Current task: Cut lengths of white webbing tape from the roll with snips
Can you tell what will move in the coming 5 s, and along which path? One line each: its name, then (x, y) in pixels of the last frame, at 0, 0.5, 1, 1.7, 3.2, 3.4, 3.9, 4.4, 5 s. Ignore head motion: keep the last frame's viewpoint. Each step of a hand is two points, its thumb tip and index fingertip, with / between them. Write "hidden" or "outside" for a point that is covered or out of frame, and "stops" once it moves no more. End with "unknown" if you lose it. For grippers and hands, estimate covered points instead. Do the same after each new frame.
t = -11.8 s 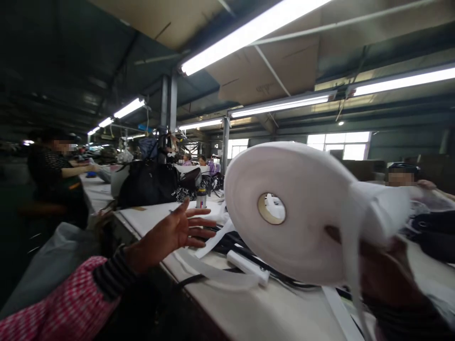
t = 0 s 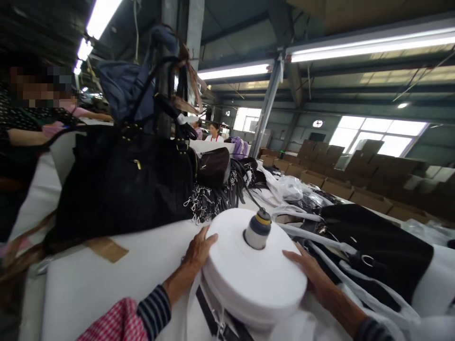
white webbing tape roll: (255, 258) (240, 235) (239, 240) (246, 248) stops
white webbing tape roll: (249, 307) (238, 274) (237, 282) (252, 291) stops
steel bottle with yellow-trimmed cap: (258, 230) (244, 211) (245, 219) (249, 224) stops
loose white webbing strip: (221, 339) (221, 339) (221, 339) (221, 339) outside outside outside outside outside
left hand: (215, 233)/(215, 226) (210, 217)/(209, 211) (207, 221)/(202, 217) (217, 332)/(203, 291) unknown

